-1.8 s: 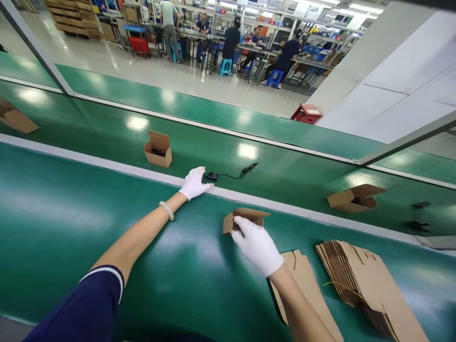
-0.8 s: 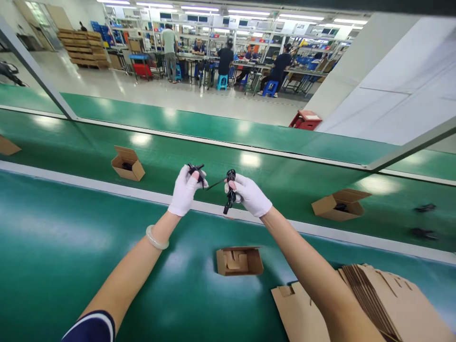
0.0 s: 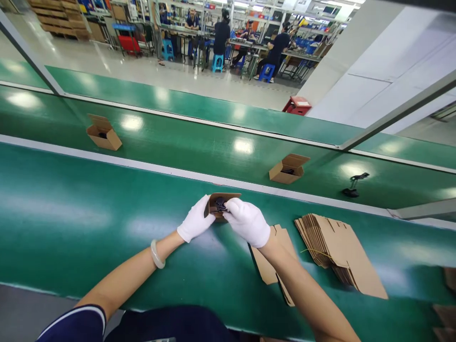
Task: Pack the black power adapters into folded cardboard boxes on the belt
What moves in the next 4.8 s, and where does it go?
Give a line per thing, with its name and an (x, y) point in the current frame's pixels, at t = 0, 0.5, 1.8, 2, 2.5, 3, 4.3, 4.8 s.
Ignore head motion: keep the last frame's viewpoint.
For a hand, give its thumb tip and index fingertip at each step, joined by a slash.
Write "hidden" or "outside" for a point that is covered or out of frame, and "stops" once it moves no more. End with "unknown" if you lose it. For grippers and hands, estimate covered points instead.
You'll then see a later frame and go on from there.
brown cardboard box: (222, 206) (225, 204) (75, 126) stops
black power adapter with cable: (222, 205) hidden (168, 145) (168, 145) (168, 145) hidden hidden hidden
brown cardboard box: (269, 259) (269, 259) (255, 227) (251, 222) (223, 205) (224, 222) (216, 231) (211, 181)
left hand: (212, 213)/(217, 196) (213, 215)/(214, 197) (252, 263)/(241, 198) (247, 256)/(242, 196) (223, 206)/(222, 183) (224, 226)/(229, 206) unknown
right hand: (226, 208)/(223, 208) (220, 219)/(215, 218) (272, 203)/(281, 187) (268, 201)/(279, 179) (248, 194)/(248, 183) (231, 209)/(228, 215) (217, 227)/(217, 216) unknown

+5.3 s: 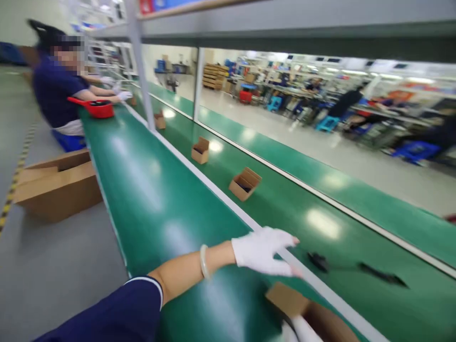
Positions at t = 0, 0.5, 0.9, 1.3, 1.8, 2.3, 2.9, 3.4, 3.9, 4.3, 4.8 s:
brown cardboard box: (306, 312) (287, 304) (281, 296) (291, 288) (296, 302) (296, 302) (296, 302) (277, 278) (277, 286) (280, 288) (277, 286)
black power adapter with cable: (318, 261) (318, 261) (289, 233) (296, 208) (306, 192) (254, 234) (322, 311) (275, 281) (271, 292) (257, 282) (256, 233)
left hand: (304, 281)/(305, 246) (276, 244)/(277, 229) (282, 237)/(286, 225) (298, 211)/(293, 201) (263, 154)/(300, 174) (251, 221)/(250, 211) (279, 291)/(276, 254) (260, 279)/(271, 262) (258, 285)/(272, 263) (257, 296)/(271, 268) (256, 277)/(262, 259)
right hand: (267, 296)/(264, 289) (266, 306)/(258, 291) (265, 302)/(258, 294) (275, 291)/(273, 298) (215, 258)/(228, 225) (261, 311)/(270, 311) (339, 334)/(322, 310) (276, 291)/(269, 294) (275, 306)/(266, 290) (258, 293)/(254, 286) (253, 295)/(263, 294)

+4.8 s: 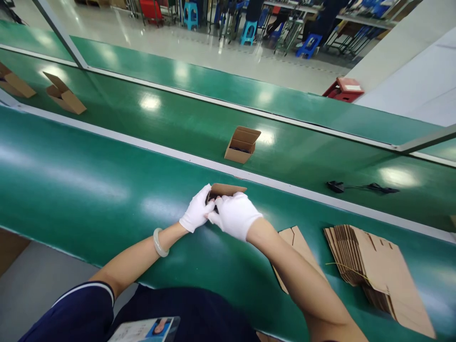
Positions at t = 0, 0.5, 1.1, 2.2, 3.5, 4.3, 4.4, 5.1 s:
brown cardboard box: (225, 196) (194, 137) (77, 92) stops
black power adapter with cable: (201, 165) (195, 139) (44, 84) (44, 84) (44, 84) (44, 84) (44, 84) hidden
brown cardboard box: (296, 255) (296, 255) (290, 258) (229, 234) (236, 261) (282, 214) (292, 221) (305, 230)
black power adapter with cable: (335, 186) (335, 186) (335, 186) (335, 186) (335, 186) (335, 186) (335, 186) (198, 124)
left hand: (213, 199)/(214, 184) (185, 132)/(188, 130) (186, 140)/(178, 127) (226, 215)/(221, 188) (227, 255)/(235, 240) (229, 193)/(229, 168) (216, 172)/(214, 153) (194, 125)/(197, 130)
right hand: (210, 212)/(219, 206) (285, 224)/(286, 219) (300, 230)/(304, 236) (235, 228)/(244, 218) (234, 252)/(230, 243) (272, 217)/(269, 225) (287, 226)/(276, 225) (237, 153)/(235, 147)

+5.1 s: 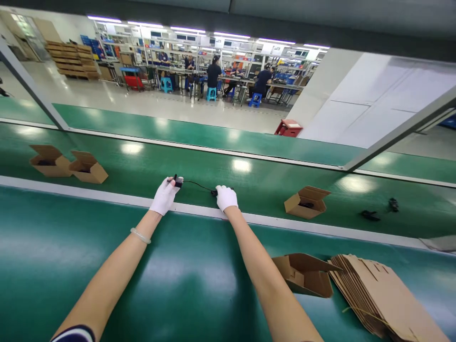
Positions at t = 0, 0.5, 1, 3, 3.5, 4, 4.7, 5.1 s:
black power adapter with cable: (177, 181) (212, 224) hidden (175, 206) (175, 206) (175, 206) (175, 206) hidden
thin yellow band: (360, 310) (360, 310) hidden (298, 241) (269, 214) stops
brown cardboard box: (390, 299) (390, 299) (390, 299) (390, 299) (389, 309) (359, 300) (281, 302) (225, 300)
left hand: (174, 177)/(177, 179) (201, 197)/(204, 197) (270, 266)/(264, 241) (151, 184)/(141, 175) unknown
right hand: (219, 195)/(216, 188) (216, 209)/(213, 201) (335, 278)/(336, 278) (293, 223)/(287, 224) (376, 264)/(396, 285) (387, 281)/(393, 287) (314, 286)/(319, 292) (251, 264)/(244, 261)

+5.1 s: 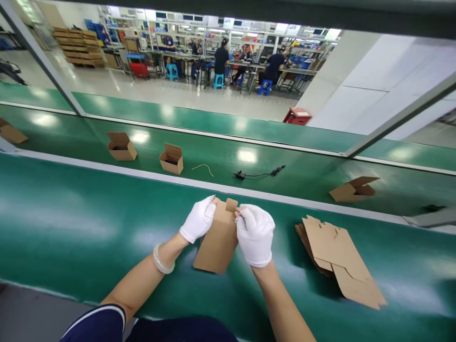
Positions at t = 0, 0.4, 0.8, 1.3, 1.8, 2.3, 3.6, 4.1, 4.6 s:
brown cardboard box: (219, 237) (210, 250) (212, 245) (209, 252) (203, 205) (222, 214) hidden hidden (249, 206)
black power adapter with cable: (239, 175) (239, 175) (239, 175) (239, 175) (239, 175) (239, 175) (174, 165) (167, 194) (238, 223)
left hand: (217, 197)/(221, 206) (227, 237)/(228, 201) (213, 245)/(211, 233) (216, 249)/(214, 231) (206, 207)/(204, 192) (207, 194)/(213, 201) (154, 159)/(170, 158) (176, 192)/(183, 190) (236, 225)/(239, 215)
right hand: (240, 212)/(235, 211) (225, 236)/(217, 228) (245, 221)/(239, 205) (225, 233)/(213, 224) (235, 213)/(226, 211) unknown

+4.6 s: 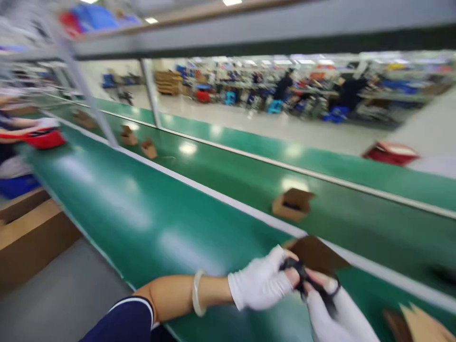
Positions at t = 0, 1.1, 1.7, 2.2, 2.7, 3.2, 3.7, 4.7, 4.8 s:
brown cardboard box: (317, 256) (325, 271) (330, 266) (287, 193) (225, 169) stops
black power adapter with cable: (296, 271) (331, 265) (326, 268) (287, 197) (224, 170) stops
brown cardboard box: outside outside outside outside outside (323, 255) (289, 246) (310, 272) (311, 275)
left hand: (296, 273)/(298, 262) (301, 262)/(302, 254) (291, 254)/(295, 247) (270, 189)/(273, 182) (286, 208)/(271, 191) (314, 263)/(305, 220) (303, 245)/(296, 215) (308, 279)/(306, 250) (307, 279)/(307, 250)
right hand: (307, 278)/(299, 268) (334, 284)/(325, 280) (302, 271)/(300, 271) outside outside (366, 248)/(351, 233) (305, 231)/(303, 232) (331, 260)/(300, 234) (324, 261)/(298, 247)

